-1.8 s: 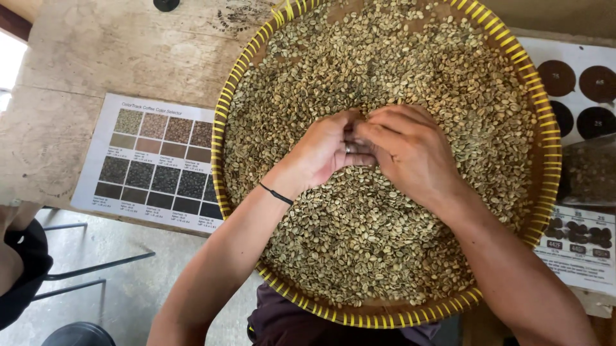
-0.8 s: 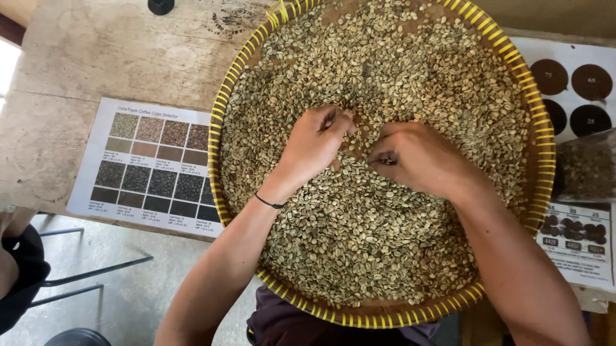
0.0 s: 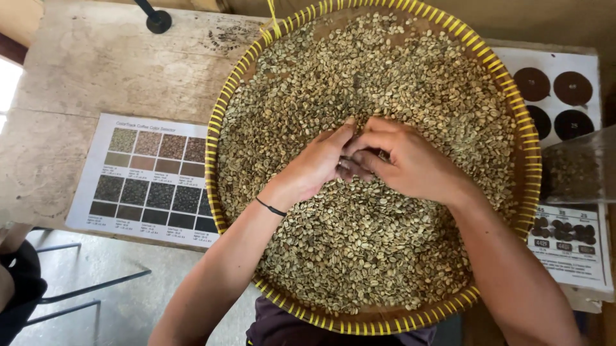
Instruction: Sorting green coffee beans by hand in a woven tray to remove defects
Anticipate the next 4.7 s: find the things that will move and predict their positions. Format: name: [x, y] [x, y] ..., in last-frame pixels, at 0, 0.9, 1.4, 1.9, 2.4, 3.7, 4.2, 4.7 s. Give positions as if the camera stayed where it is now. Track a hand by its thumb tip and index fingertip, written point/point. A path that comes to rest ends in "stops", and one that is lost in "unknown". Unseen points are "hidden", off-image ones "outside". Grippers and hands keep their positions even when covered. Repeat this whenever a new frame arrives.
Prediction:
left hand: [357, 119]/[373, 153] [355, 141]/[358, 160] [345, 131]/[353, 164] [337, 138]/[355, 146] [344, 145]/[356, 145] [343, 138]/[350, 150] [343, 159]/[343, 156] [334, 149]/[338, 151]
right hand: [361, 158]/[357, 163] [379, 179]/[373, 168] [380, 186]/[378, 185] [392, 205]/[383, 209] [389, 189]/[377, 167] [407, 130]/[412, 153] [382, 144]/[371, 146] [362, 156]/[355, 150]

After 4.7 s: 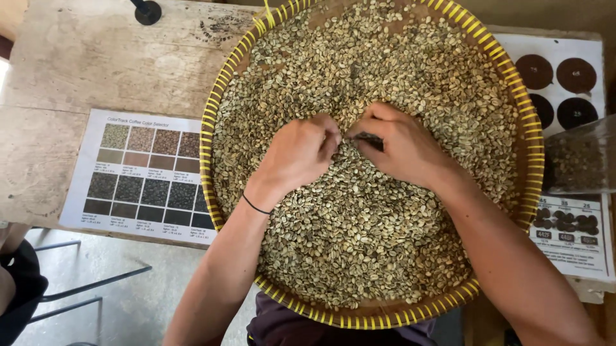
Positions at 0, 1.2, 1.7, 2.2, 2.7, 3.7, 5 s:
left hand: [334, 141]/[338, 143] [312, 106]/[322, 99] [324, 118]/[341, 120] [350, 160]/[356, 160] [346, 153]/[352, 148] [348, 168]/[353, 163] [339, 151]/[338, 158]
right hand: [362, 148]/[355, 142] [378, 128]/[359, 106] [378, 143]/[368, 138] [382, 156]/[376, 145] [365, 166]/[370, 156] [397, 128]/[391, 130] [362, 178]/[352, 162]

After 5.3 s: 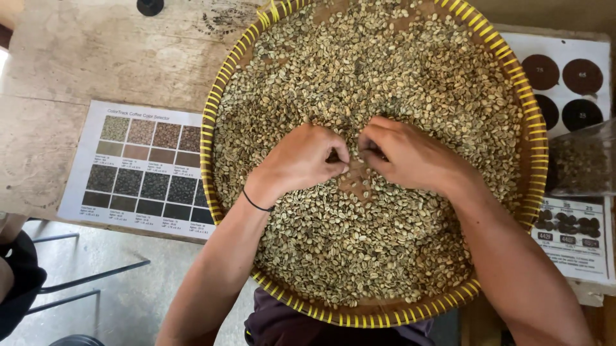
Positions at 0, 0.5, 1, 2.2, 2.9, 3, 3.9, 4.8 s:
left hand: [345, 167]/[348, 161] [342, 168]/[345, 160] [348, 174]/[346, 167] [341, 157]/[333, 164] [362, 163]/[364, 153] [346, 150]/[351, 149] [338, 144]/[343, 139] [342, 139]/[344, 137]
right hand: [371, 159]/[366, 152] [379, 147]/[375, 146] [380, 134]/[375, 140] [414, 83]/[415, 96] [392, 106]/[381, 125] [399, 106]/[394, 128] [390, 121]/[386, 138] [394, 96]/[395, 112]

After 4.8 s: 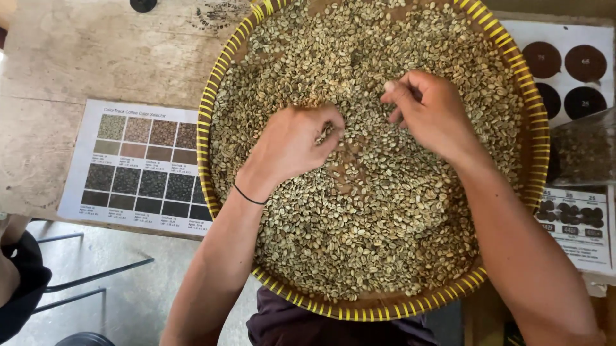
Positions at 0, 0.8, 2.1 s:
left hand: [339, 131]/[341, 130] [362, 173]/[362, 170] [320, 104]/[336, 100]
right hand: [391, 86]/[392, 103] [385, 125]/[379, 125] [368, 148]/[366, 143]

